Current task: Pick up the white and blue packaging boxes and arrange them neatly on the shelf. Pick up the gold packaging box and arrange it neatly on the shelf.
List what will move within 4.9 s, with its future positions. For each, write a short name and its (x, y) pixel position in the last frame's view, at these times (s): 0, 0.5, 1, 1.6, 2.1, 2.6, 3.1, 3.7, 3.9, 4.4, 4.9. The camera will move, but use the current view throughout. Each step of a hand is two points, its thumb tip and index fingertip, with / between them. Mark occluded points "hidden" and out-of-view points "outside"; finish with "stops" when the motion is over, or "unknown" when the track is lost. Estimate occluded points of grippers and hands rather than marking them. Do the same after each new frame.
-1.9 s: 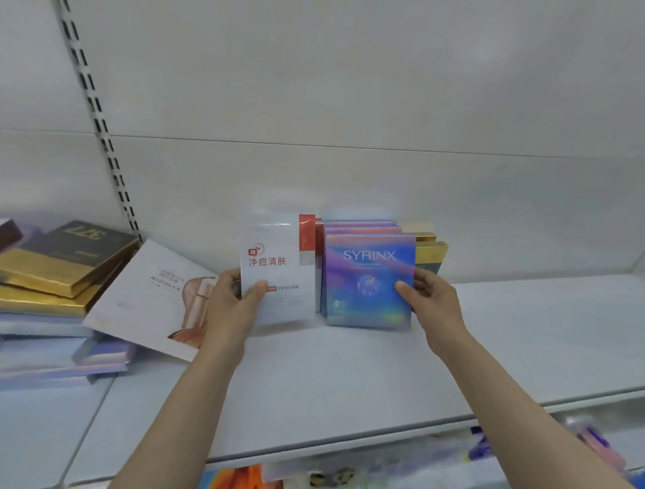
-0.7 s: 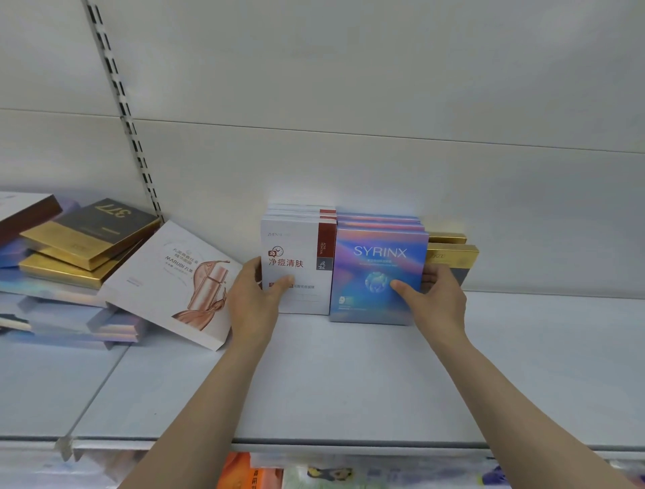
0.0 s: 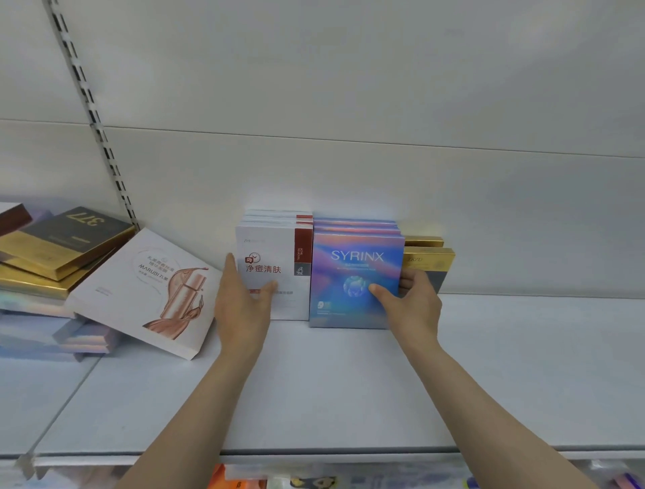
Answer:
stack of gold and black 377 boxes: (428, 266) (425, 272) (417, 272) (471, 273) (500, 274) (500, 266) stops
left hand: (273, 280)/(235, 254) (380, 283)/(366, 221) (378, 283)/(360, 215) (376, 281)/(368, 213) (377, 282)/(368, 213) (383, 273)/(365, 206) (118, 277)/(85, 200) outside outside outside outside
right hand: (371, 280)/(394, 271) (417, 260)/(444, 249) (427, 265)/(436, 254) (482, 274)/(484, 258) (512, 274)/(515, 261) (532, 241)/(558, 233) (196, 242)/(190, 195) outside outside outside outside

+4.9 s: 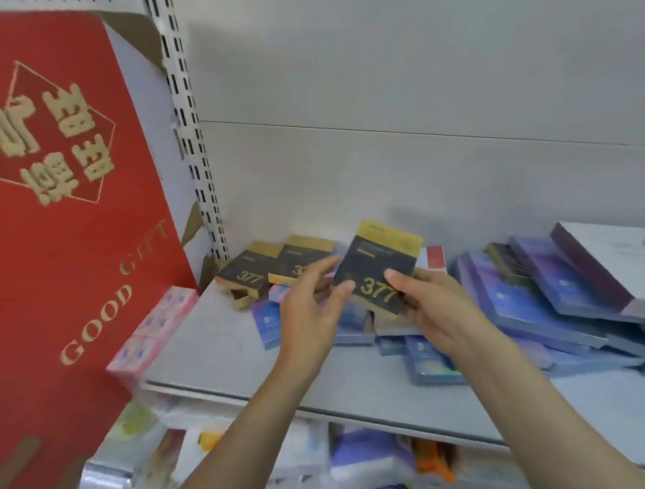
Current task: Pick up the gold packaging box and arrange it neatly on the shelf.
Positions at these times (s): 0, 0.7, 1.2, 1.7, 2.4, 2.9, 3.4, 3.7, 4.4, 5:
gold and black 377 box: (377, 267) (387, 289) (480, 323) outside outside outside outside outside outside outside
gold and black 377 box: (300, 260) (316, 278) (385, 318) outside outside outside outside outside outside outside
left hand: (351, 282)/(342, 258) (327, 283)/(297, 259) (365, 321)/(352, 308) outside outside outside outside outside outside outside
right hand: (386, 276)/(378, 273) (392, 302)/(392, 292) (489, 341)/(490, 320) outside outside outside outside outside outside outside

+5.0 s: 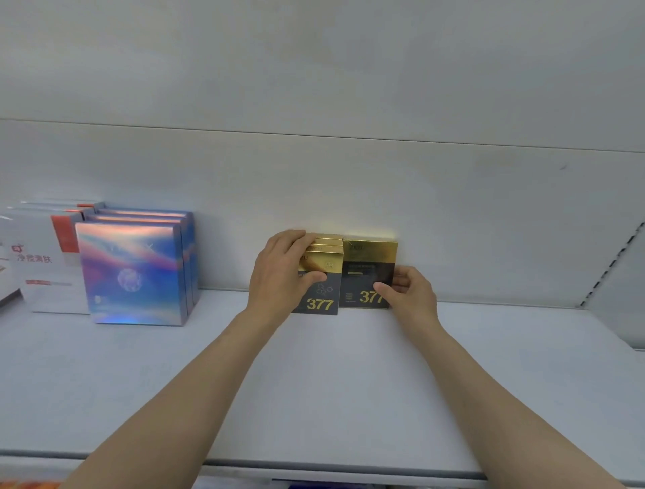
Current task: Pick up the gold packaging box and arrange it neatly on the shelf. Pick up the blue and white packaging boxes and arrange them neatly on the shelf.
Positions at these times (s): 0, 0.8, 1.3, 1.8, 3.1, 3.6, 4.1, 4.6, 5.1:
left hand: (323, 274)/(311, 234) (229, 244)/(214, 202) outside outside outside outside outside outside outside
right hand: (376, 282)/(386, 271) (312, 218)/(328, 191) outside outside outside outside outside outside outside

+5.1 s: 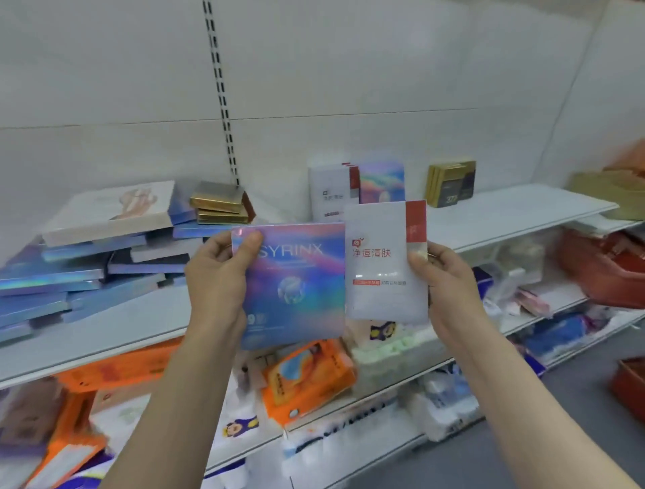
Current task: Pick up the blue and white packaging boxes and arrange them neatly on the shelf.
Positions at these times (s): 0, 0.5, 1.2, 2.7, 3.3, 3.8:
white and red skincare box: (386, 262) (389, 211) (346, 196) stops
blue holographic SYRINX box: (289, 285) (334, 233) (340, 218) (413, 189) stops
left hand: (258, 231)/(251, 234) (315, 191)/(306, 193) (322, 177)/(313, 182) (394, 192)/(380, 163) stops
right hand: (412, 256)/(413, 246) (404, 207)/(403, 204) (368, 176)/(373, 171) (412, 169)/(406, 163) (409, 174)/(407, 160) (408, 174)/(406, 161)

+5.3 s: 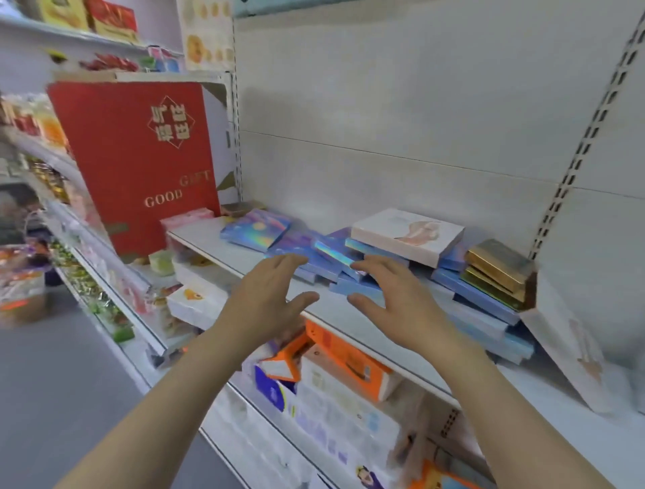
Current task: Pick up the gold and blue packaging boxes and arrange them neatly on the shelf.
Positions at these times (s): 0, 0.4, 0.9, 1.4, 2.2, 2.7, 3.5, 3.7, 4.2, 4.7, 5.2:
blue holographic SYRINX box: (256, 229) (256, 229) (258, 227) (262, 198) (259, 217) (359, 287) outside outside outside outside outside
gold and black 377 box: (240, 209) (240, 209) (240, 209) (240, 209) (235, 200) (331, 239) outside outside outside outside outside
left hand: (317, 292)/(306, 254) (258, 230)/(250, 212) (243, 230)/(240, 224) (240, 211)/(244, 209) (221, 198)/(216, 192) (310, 252)/(306, 241) outside outside outside outside outside
right hand: (350, 293)/(350, 261) (275, 229)/(281, 215) (265, 225)/(289, 218) (279, 193)/(282, 191) (275, 210)/(284, 210) (387, 283)/(412, 280) outside outside outside outside outside

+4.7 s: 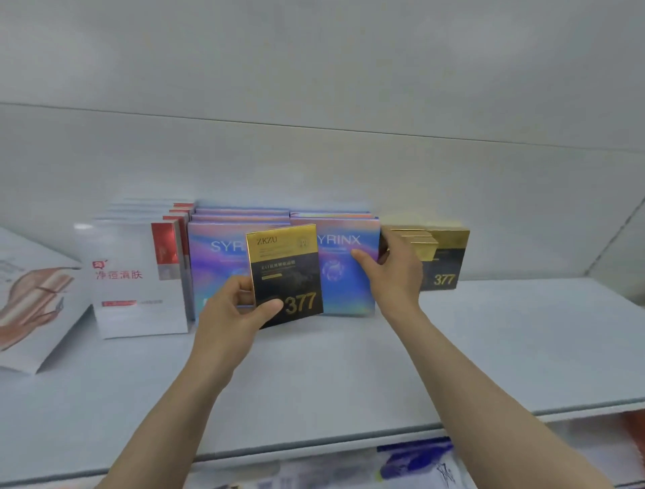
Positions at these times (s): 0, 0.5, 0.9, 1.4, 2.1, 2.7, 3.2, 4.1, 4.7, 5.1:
gold and black 377 box: (285, 275) (370, 258) (461, 242) (450, 260) (443, 263) (447, 269) (447, 269) hidden hidden hidden
left hand: (279, 301)/(266, 287) (356, 280)/(348, 265) (366, 273)/(356, 213) (369, 275)/(356, 216) (370, 274)/(358, 214) (365, 249)/(343, 195) outside outside outside outside
right hand: (354, 248)/(369, 232) (388, 258)/(386, 240) (476, 242)/(477, 227) (465, 257)/(468, 244) (443, 260)/(454, 246) (453, 221)/(474, 199) outside outside outside outside

